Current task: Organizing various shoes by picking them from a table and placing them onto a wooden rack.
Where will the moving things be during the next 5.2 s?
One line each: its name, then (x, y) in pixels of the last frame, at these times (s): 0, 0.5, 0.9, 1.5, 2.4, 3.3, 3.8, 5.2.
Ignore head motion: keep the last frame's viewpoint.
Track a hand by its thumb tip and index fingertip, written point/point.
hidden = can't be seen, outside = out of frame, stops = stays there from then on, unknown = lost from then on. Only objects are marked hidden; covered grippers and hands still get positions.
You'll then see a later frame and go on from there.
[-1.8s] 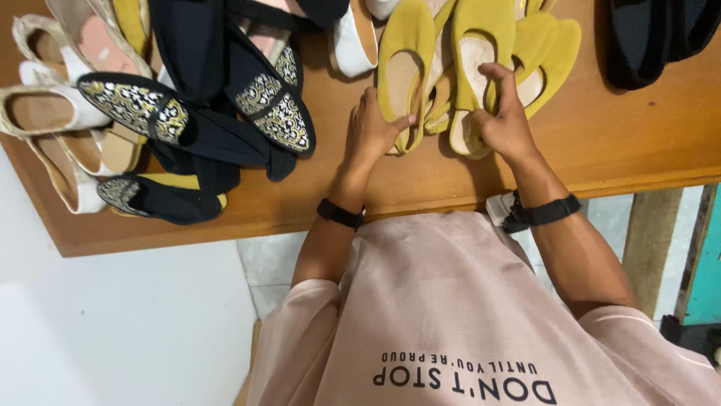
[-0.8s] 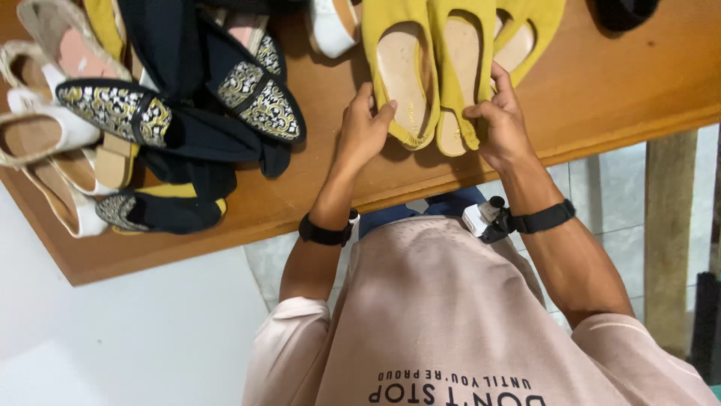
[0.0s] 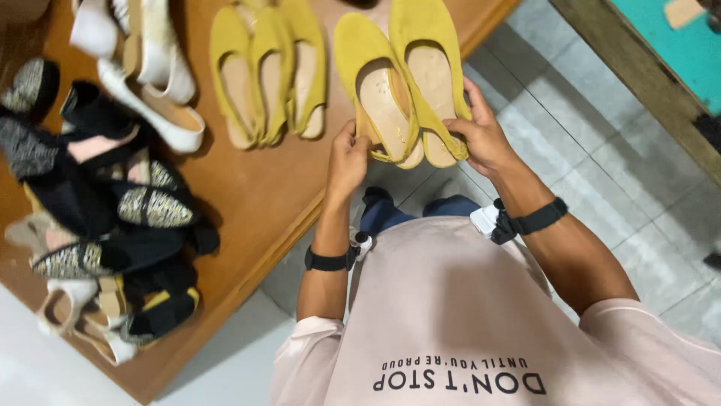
yellow slingback flat shoe: (377, 90) (619, 89) outside outside outside outside outside outside
yellow slingback flat shoe: (430, 77) (642, 107) outside outside outside outside outside outside
left hand: (367, 140)/(377, 126) (589, 129)/(602, 125) outside outside outside outside outside outside
right hand: (444, 126)/(452, 78) (677, 165)/(714, 124) outside outside outside outside outside outside

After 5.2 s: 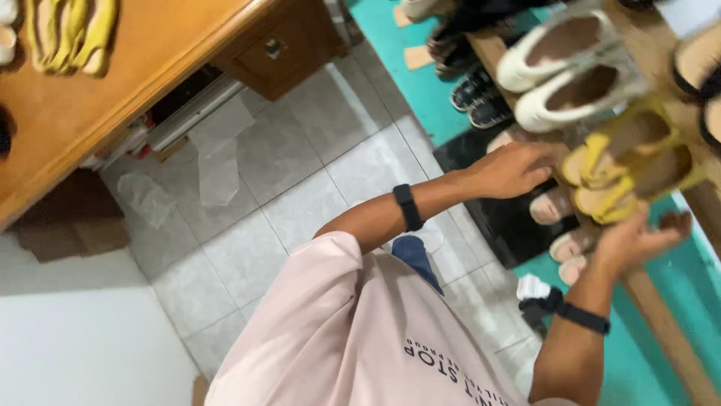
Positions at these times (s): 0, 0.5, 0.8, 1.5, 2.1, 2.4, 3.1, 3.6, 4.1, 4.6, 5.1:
yellow slingback flat shoe: hidden hidden hidden outside outside outside (7, 6) outside outside outside (153, 71)
yellow slingback flat shoe: hidden hidden hidden outside outside (40, 1) outside outside outside outside (183, 113)
left hand: (545, 169)/(559, 141) (194, 120)/(200, 112) (66, 144)/(70, 137) outside (21, 46)/(14, 40) (16, 41)/(10, 33) (17, 37)/(20, 37) outside outside outside (136, 132)/(156, 94)
right hand: (644, 209)/(689, 212) (461, 143)/(460, 130) (213, 55)/(207, 52) outside outside (68, 6)/outside (22, 10)/(33, 0) outside outside (5, 25)/outside (179, 154)/(208, 123)

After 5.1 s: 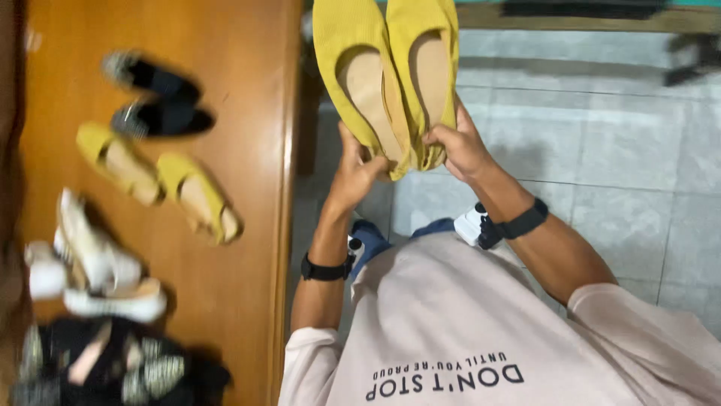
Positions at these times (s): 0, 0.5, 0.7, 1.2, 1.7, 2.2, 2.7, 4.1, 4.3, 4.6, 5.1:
yellow slingback flat shoe: (360, 85) outside outside outside outside outside outside outside outside outside outside
yellow slingback flat shoe: (426, 73) (715, 18) outside outside outside outside outside outside outside outside outside
left hand: (384, 159)/(367, 115) (598, 65)/(606, 21) outside outside outside outside outside outside outside outside outside
right hand: (431, 136)/(428, 85) (630, 97)/(674, 44) (699, 41)/outside outside outside outside outside outside outside outside outside

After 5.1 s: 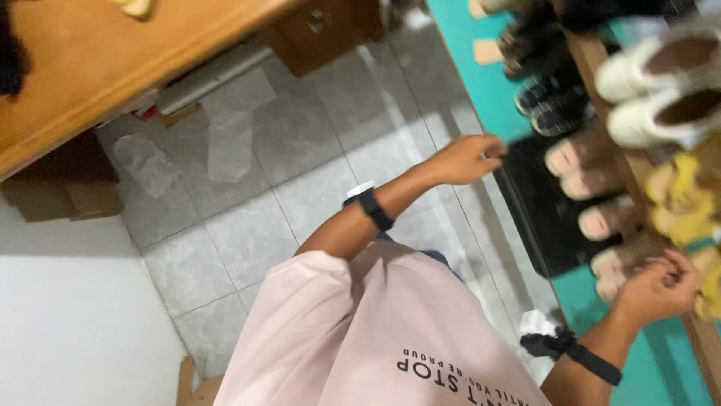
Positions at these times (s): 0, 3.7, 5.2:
yellow slingback flat shoe: (135, 7) outside outside
right hand: (668, 266)/(666, 256) outside outside

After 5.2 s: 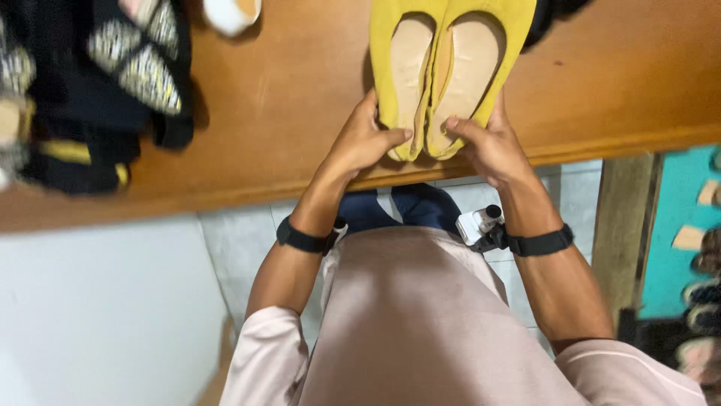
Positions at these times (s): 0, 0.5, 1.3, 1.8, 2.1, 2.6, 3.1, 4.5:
yellow slingback flat shoe: (406, 62) (617, 231) outside outside outside outside outside outside
yellow slingback flat shoe: (475, 62) (658, 299) outside outside outside outside outside outside
left hand: (412, 132)/(403, 87) (528, 278)/(564, 248) outside outside outside outside outside outside
right hand: (454, 121)/(478, 71) (563, 303)/(587, 277) outside outside outside outside outside outside

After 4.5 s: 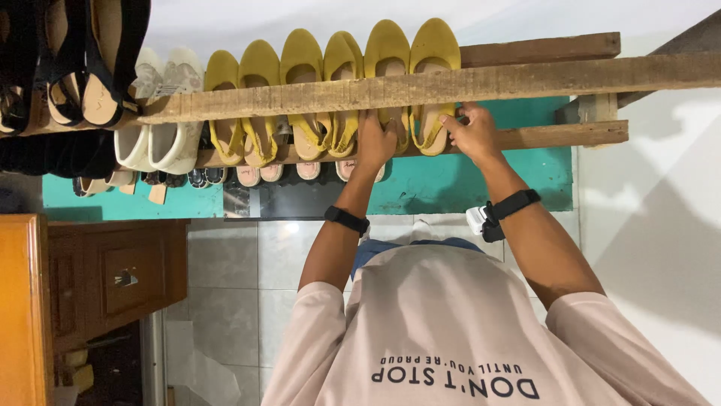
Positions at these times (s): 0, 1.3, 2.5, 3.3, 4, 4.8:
left hand: (392, 120)/(379, 98) (358, 134)/(327, 112) (350, 146)/(319, 109) (349, 147)/(317, 112) (177, 287)/(163, 277) outside
right hand: (442, 117)/(449, 106) (412, 139)/(433, 102) (401, 141)/(414, 105) (403, 144)/(416, 106) (279, 203)/(271, 194) (38, 381)/(36, 381)

